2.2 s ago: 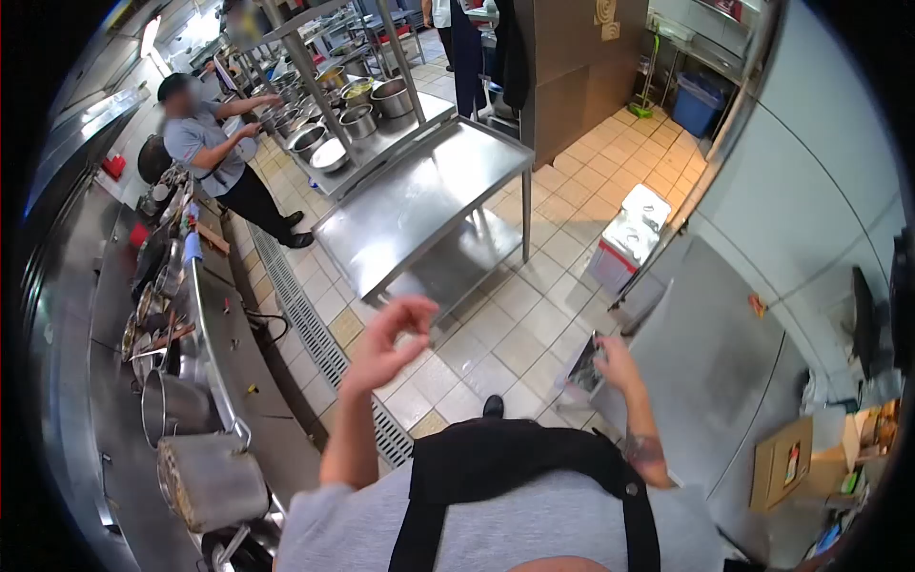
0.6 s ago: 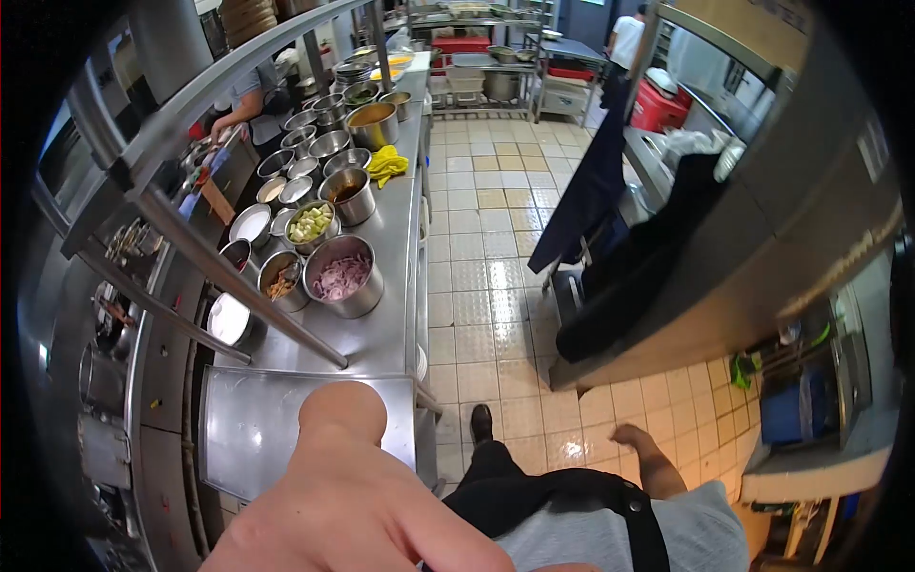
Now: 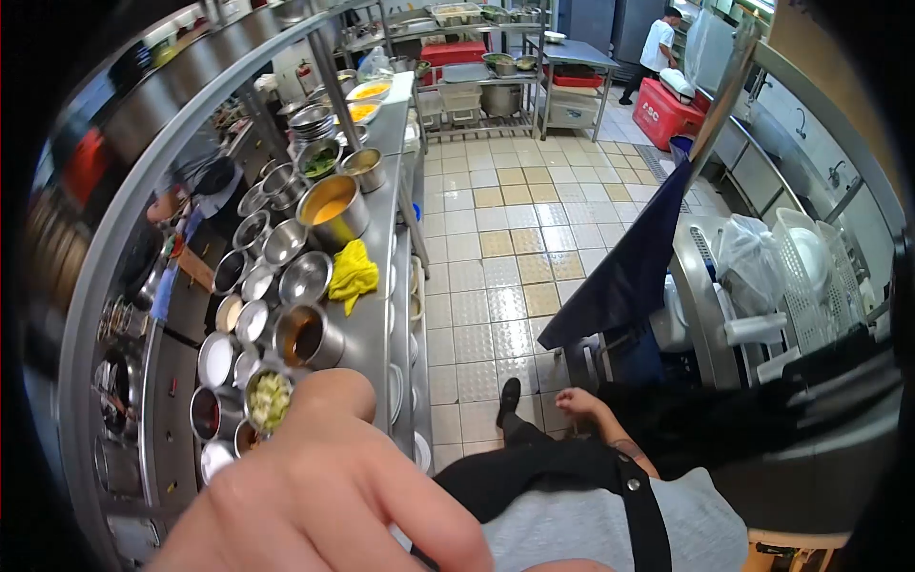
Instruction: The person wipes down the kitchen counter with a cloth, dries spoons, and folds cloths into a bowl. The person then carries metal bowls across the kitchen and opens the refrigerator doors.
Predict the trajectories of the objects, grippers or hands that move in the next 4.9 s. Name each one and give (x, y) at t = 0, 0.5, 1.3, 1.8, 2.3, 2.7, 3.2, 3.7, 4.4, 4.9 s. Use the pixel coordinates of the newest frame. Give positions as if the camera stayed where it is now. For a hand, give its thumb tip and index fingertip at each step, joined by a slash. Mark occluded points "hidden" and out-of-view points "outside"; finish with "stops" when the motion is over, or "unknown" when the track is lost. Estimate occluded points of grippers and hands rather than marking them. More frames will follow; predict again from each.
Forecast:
gray refrigerator door with paper sheets: hidden (583, 25) (583, 25) (583, 25) (583, 25) (583, 25) (583, 25) (583, 25) outside outside
left hand: outside (444, 309)/(439, 313) (543, 106)/(542, 98) (544, 111)/(538, 112) (604, 56)/(594, 53) (599, 49)/(591, 49) (629, 33)/(627, 33) (607, 20)/(604, 20) outside outside
right hand: (555, 407)/(554, 406) (547, 194)/(547, 198) (639, 201)/(639, 205) (639, 123)/(638, 126) (671, 127)/(671, 129) (652, 77)/(652, 79) (649, 77)/(651, 81) (623, 26)/(624, 27) (612, 7)/(614, 7) (613, 8)/(615, 7)

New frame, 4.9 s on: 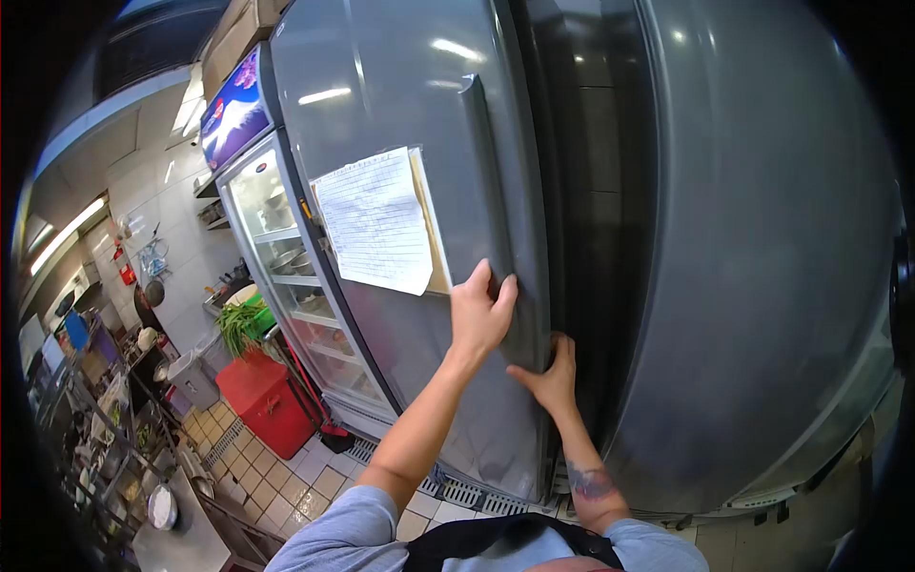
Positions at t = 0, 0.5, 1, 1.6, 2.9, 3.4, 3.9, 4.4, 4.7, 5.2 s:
gray refrigerator door with paper sheets: (417, 229) (287, 302) (279, 310) (268, 364) (479, 326) (798, 365) hidden hidden hidden hidden
plain gray refrigerator door: (765, 250) (765, 250) (765, 250) (765, 250) (795, 318) (856, 332) hidden hidden (826, 535) outside
left hand: (510, 275)/(494, 287) (243, 391)/(269, 375) (199, 410)/(217, 394) (172, 403)/(181, 382) (496, 253)/(478, 260) (795, 356)/(782, 334) unknown
right hand: (515, 366)/(548, 345) (540, 313)/(576, 286) (532, 312)/(567, 292) (527, 312)/(567, 292) (809, 409)/(817, 390) (837, 425)/(820, 409) (803, 520)/(796, 518) (784, 532)/(774, 528) (773, 549)/(762, 545) (767, 562)/(756, 558)

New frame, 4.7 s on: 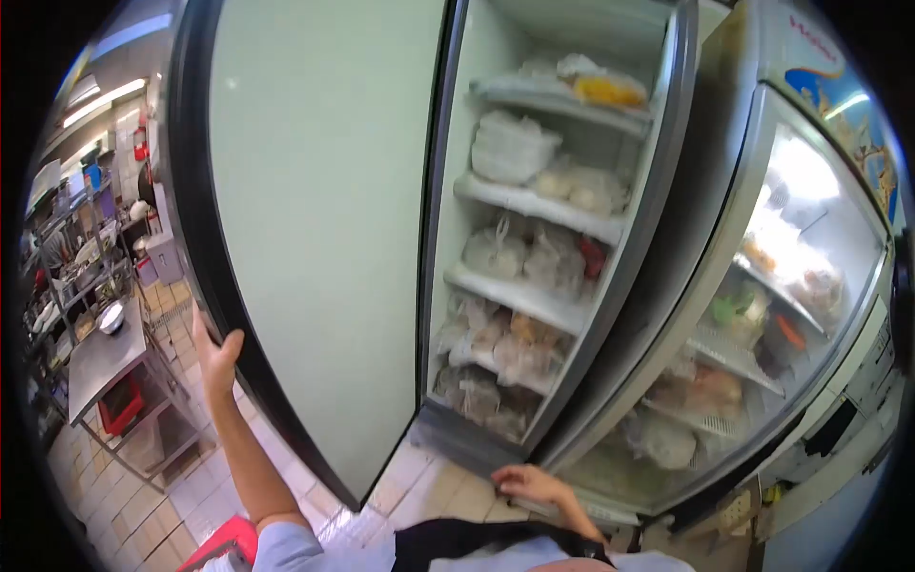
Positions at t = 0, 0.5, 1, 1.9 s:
plain gray refrigerator door: (315, 232) (308, 311) (314, 316) (303, 335)
left hand: (235, 329)/(197, 296) (219, 315)/(204, 285) (216, 310)/(203, 282) (189, 261)/(195, 259)
right hand: (504, 489)/(497, 479) (493, 500)/(485, 488) (498, 504)/(491, 491) outside

